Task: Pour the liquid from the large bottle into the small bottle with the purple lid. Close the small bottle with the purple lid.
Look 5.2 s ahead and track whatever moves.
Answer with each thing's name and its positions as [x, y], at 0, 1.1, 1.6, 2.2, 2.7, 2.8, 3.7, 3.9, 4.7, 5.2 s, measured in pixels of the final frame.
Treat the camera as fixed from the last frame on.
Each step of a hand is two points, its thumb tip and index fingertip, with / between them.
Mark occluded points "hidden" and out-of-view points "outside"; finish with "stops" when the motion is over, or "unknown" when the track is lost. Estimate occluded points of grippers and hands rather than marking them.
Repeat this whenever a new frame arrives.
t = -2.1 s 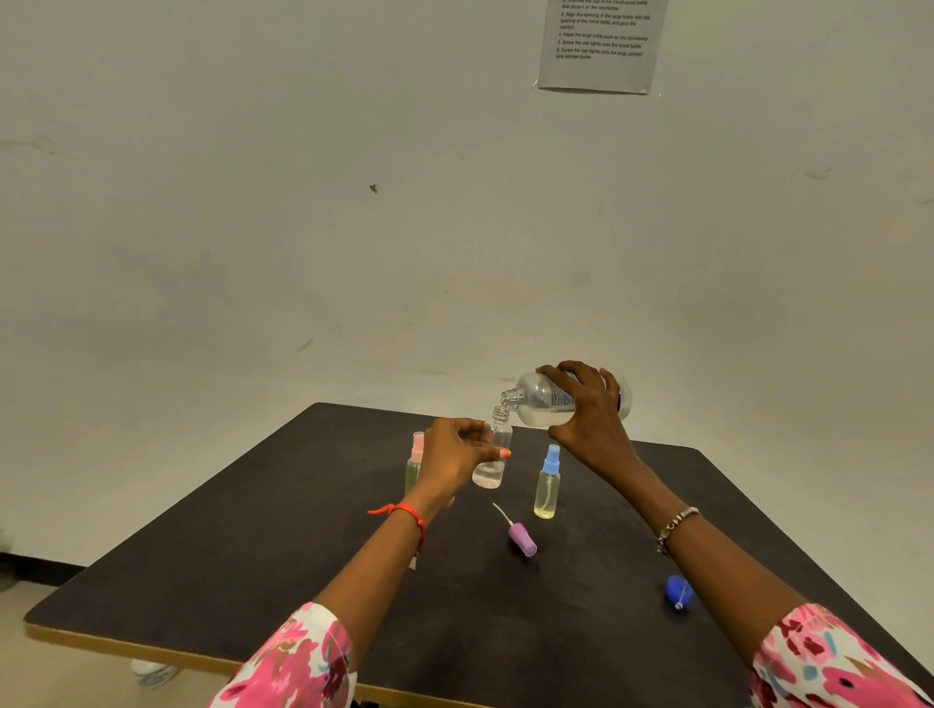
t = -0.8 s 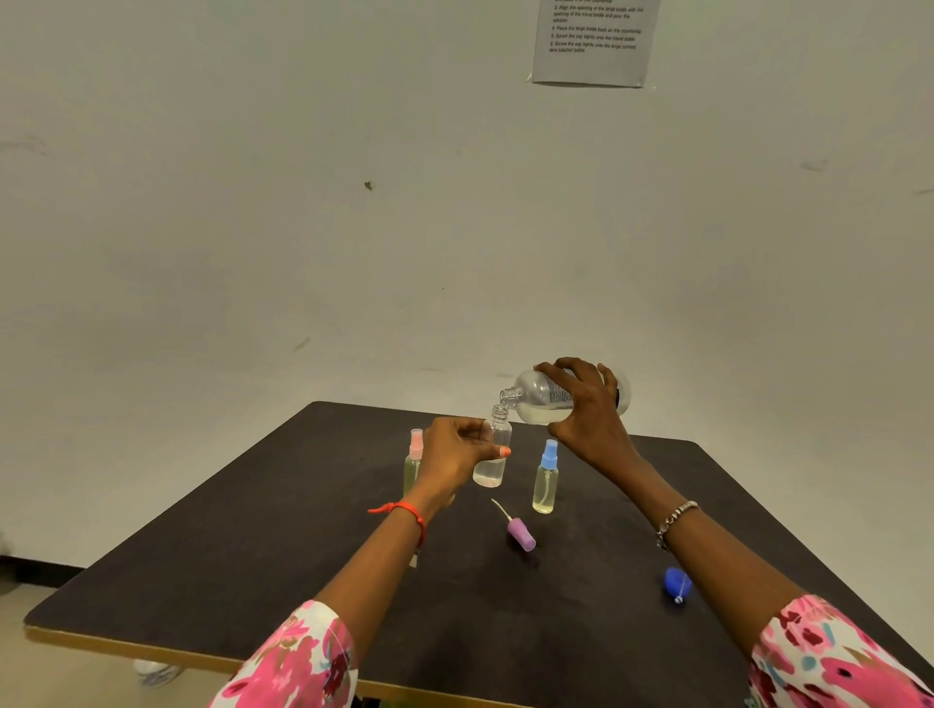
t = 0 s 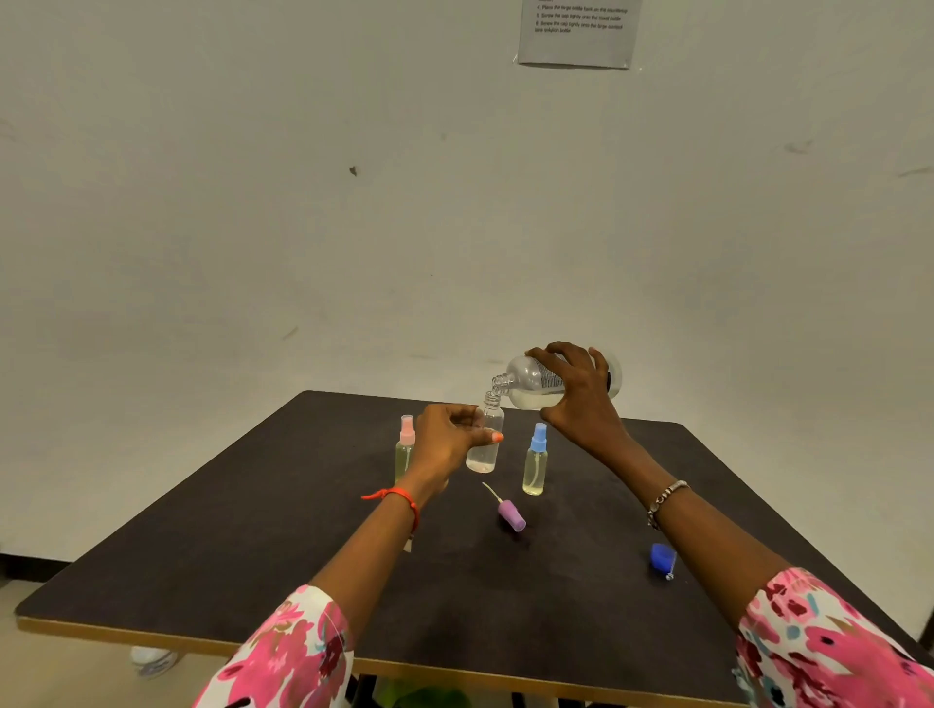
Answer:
large clear bottle with blue label: [558, 380] [557, 381] [557, 382] [556, 381] [558, 382] [557, 382] [584, 407] [610, 436] [620, 464] [620, 464]
small clear bottle: [485, 436] [485, 439] [486, 441] [485, 441] [486, 442] [486, 443] [499, 452] [495, 456] [480, 453] [474, 457]
purple spray lid with tube: [511, 515] [511, 515] [511, 515] [511, 515] [511, 515] [511, 515] [511, 515] [511, 515] [511, 515] [516, 443]
left hand: [498, 434]/[478, 412] [498, 439]/[482, 414] [497, 439]/[483, 415] [497, 440]/[482, 416] [498, 440]/[481, 415] [498, 440]/[481, 416] [510, 452]/[493, 429] [506, 456]/[490, 434] [491, 452]/[473, 429] [486, 454]/[469, 433]
right hand: [543, 407]/[533, 353] [540, 407]/[531, 356] [538, 407]/[533, 357] [535, 408]/[530, 359] [538, 407]/[531, 359] [538, 409]/[531, 359] [564, 414]/[594, 377] [589, 438]/[622, 414] [537, 502]/[507, 481] [511, 451]/[510, 439]

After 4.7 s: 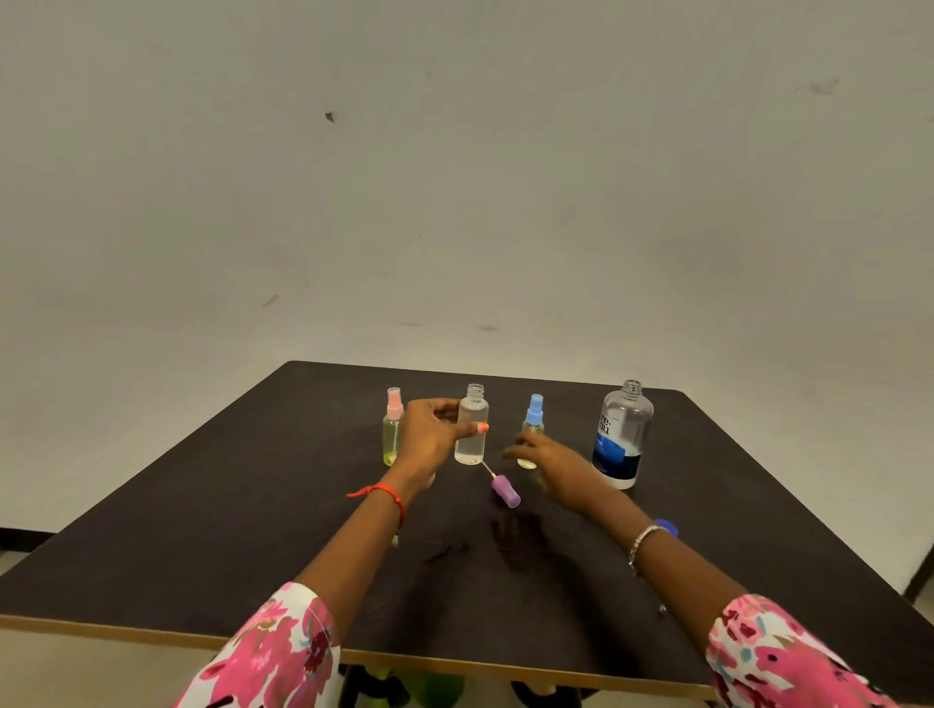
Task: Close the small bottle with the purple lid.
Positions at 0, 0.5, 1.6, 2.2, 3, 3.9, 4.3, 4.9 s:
purple spray lid with tube: [505, 491] [510, 418] [493, 361] [492, 369] [490, 374] [484, 374] stops
right hand: [532, 477]/[501, 455] [505, 425]/[503, 412] [479, 370]/[491, 368] [479, 380]/[496, 385] [469, 385]/[491, 390] [473, 387]/[477, 382] [475, 390]/[475, 379] [468, 389]/[477, 390]

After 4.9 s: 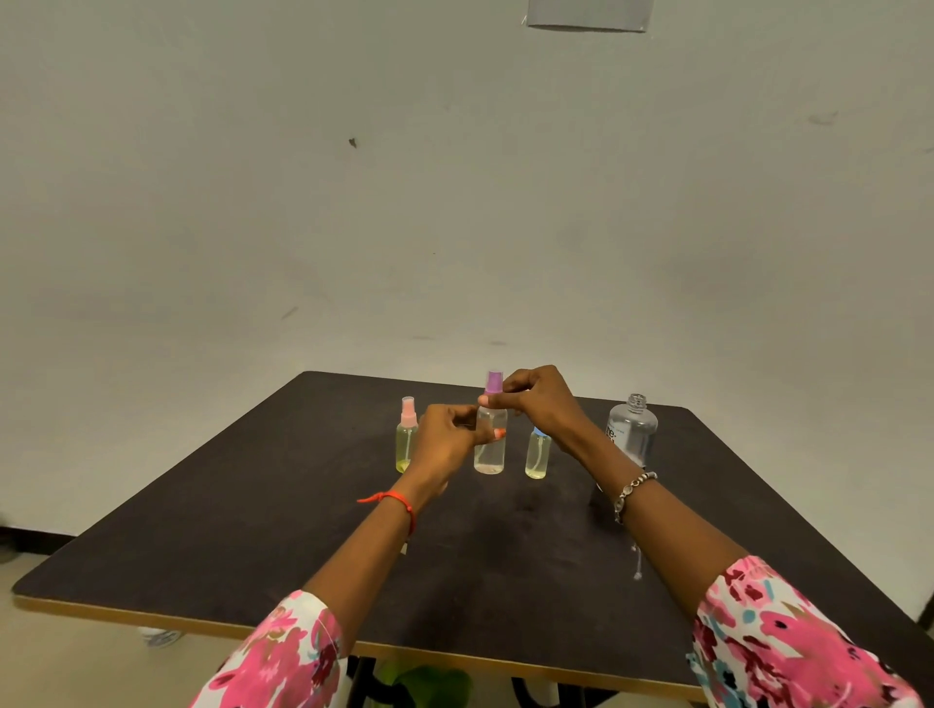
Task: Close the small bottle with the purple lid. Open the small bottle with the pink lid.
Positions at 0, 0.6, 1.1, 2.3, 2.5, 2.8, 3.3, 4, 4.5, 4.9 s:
small clear bottle: [490, 438] [489, 438] [474, 420] stops
purple spray lid with tube: [493, 385] [496, 398] [480, 389] stops
small yellowish bottle: [404, 448] [404, 448] [404, 448] [412, 441] [420, 442] [452, 447] [466, 452] [479, 435] [474, 437] [451, 456]
pink spray lid with tube: [409, 410] [409, 410] [409, 410] [409, 402] [418, 396] [451, 396] [475, 396] [488, 385] [487, 387] [514, 377]
left hand: [500, 430]/[490, 411] [495, 520]/[474, 474] [489, 529]/[471, 491] [411, 423]/[401, 405] [425, 405]/[421, 388] [456, 404]/[464, 397] [493, 406]/[474, 396] [489, 430]/[477, 408] [485, 434]/[472, 410] [456, 456]/[444, 434]
right hand: [480, 398]/[488, 401] [481, 409]/[495, 409] [467, 398]/[479, 402] [405, 440]/[406, 422] [415, 440]/[411, 420] [443, 446]/[440, 428] [455, 433]/[469, 424] [467, 395]/[488, 407] [469, 402]/[484, 395] [508, 391]/[500, 374]

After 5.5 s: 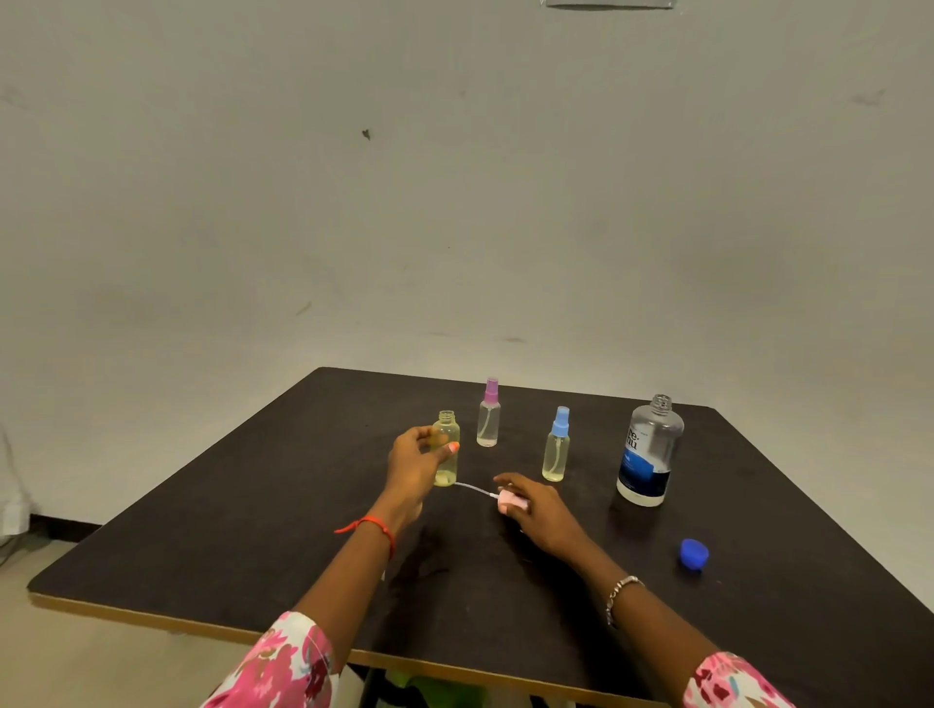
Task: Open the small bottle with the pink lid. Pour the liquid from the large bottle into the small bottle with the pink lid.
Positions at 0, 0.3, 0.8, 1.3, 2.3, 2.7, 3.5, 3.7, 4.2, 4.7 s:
large clear bottle with blue label: [649, 453] [649, 453] [649, 453] [650, 452] [575, 392] [566, 391] [576, 385] stops
small yellowish bottle: [445, 451] [453, 452] [455, 453] [470, 469] [481, 441] [482, 440] [491, 434] stops
left hand: [453, 446]/[436, 430] [461, 448]/[444, 430] [464, 448]/[446, 427] [477, 463]/[470, 449] [492, 441]/[477, 413] [494, 440]/[482, 411] [504, 433]/[491, 402] stops
right hand: [504, 506]/[496, 479] [498, 512]/[498, 477] [596, 412]/[635, 392] [625, 438]/[671, 427] [541, 417]/[552, 358] [539, 422]/[535, 361] [548, 409]/[543, 352] stops

